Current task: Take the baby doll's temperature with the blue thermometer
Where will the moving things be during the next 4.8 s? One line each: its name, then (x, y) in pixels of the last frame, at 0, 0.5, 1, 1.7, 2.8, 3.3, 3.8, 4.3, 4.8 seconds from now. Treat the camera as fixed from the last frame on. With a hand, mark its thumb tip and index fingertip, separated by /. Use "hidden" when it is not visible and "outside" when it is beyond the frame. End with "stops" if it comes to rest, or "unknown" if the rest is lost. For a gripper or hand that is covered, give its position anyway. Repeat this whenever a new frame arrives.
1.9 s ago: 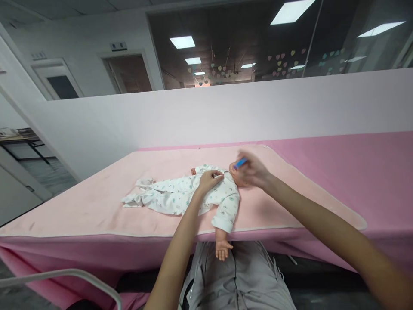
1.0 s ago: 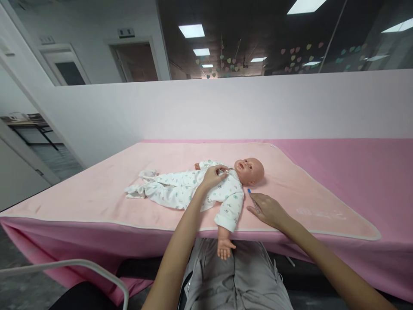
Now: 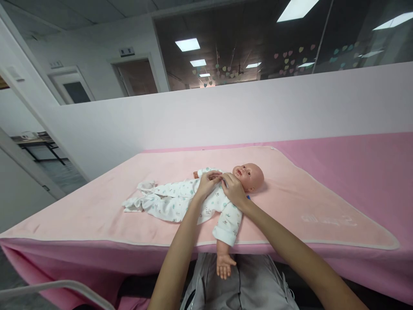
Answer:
left hand: (223, 178)/(222, 174) (221, 179)/(224, 176) (220, 181)/(225, 176) (220, 181)/(224, 176) (213, 186)/(210, 185) (209, 185)/(212, 185) (209, 190)/(213, 185) (212, 187)/(212, 184) (206, 190)/(213, 185)

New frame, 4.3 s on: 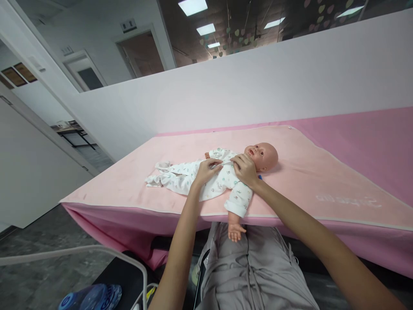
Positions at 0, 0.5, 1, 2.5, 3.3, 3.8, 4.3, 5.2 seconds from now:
blue thermometer: (260, 177) (260, 177) (260, 177) (260, 177) (263, 184) (265, 188) (261, 162) hidden
left hand: (222, 166)/(223, 163) (217, 169)/(223, 164) (203, 170)/(209, 172) (208, 171)/(209, 171) (224, 151)/(224, 153) (234, 157)/(232, 162) (235, 160)/(233, 162) (221, 152)/(219, 147)
right hand: (236, 162)/(230, 162) (237, 161)/(231, 159) (237, 161)/(231, 158) (238, 161)/(231, 159) (259, 175)/(258, 172) (278, 198)/(274, 198) (277, 169)/(272, 164) (234, 158)/(231, 159)

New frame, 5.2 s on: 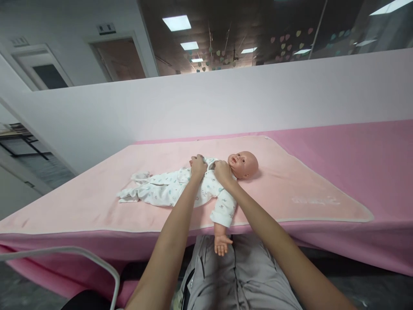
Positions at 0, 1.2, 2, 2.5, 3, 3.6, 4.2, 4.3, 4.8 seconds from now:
right hand: (219, 167)/(216, 168) (223, 176)/(220, 173) (236, 152)/(240, 158) (248, 148)/(241, 155) unknown

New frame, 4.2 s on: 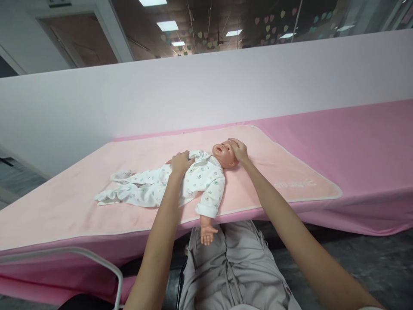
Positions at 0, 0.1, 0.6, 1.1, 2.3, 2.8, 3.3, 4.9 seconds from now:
right hand: (231, 141)/(228, 140) (231, 141)/(229, 141) (240, 140)/(227, 148) (227, 141)/(225, 144) (235, 141)/(231, 143) (229, 142)/(228, 146) (242, 141)/(236, 144) (236, 140)/(236, 134)

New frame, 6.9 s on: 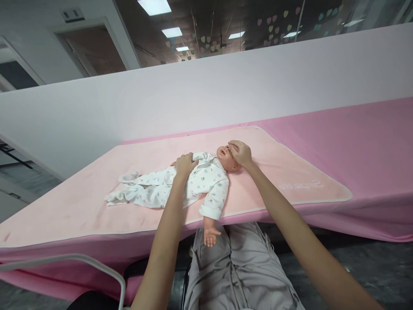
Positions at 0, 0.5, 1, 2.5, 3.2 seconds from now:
left hand: (197, 161)/(194, 159) (197, 160)/(194, 159) (197, 160)/(193, 159) (207, 164)/(208, 158) (200, 156)/(198, 162)
right hand: (232, 146)/(227, 144) (243, 139)/(237, 146) (238, 145)/(230, 149) unknown

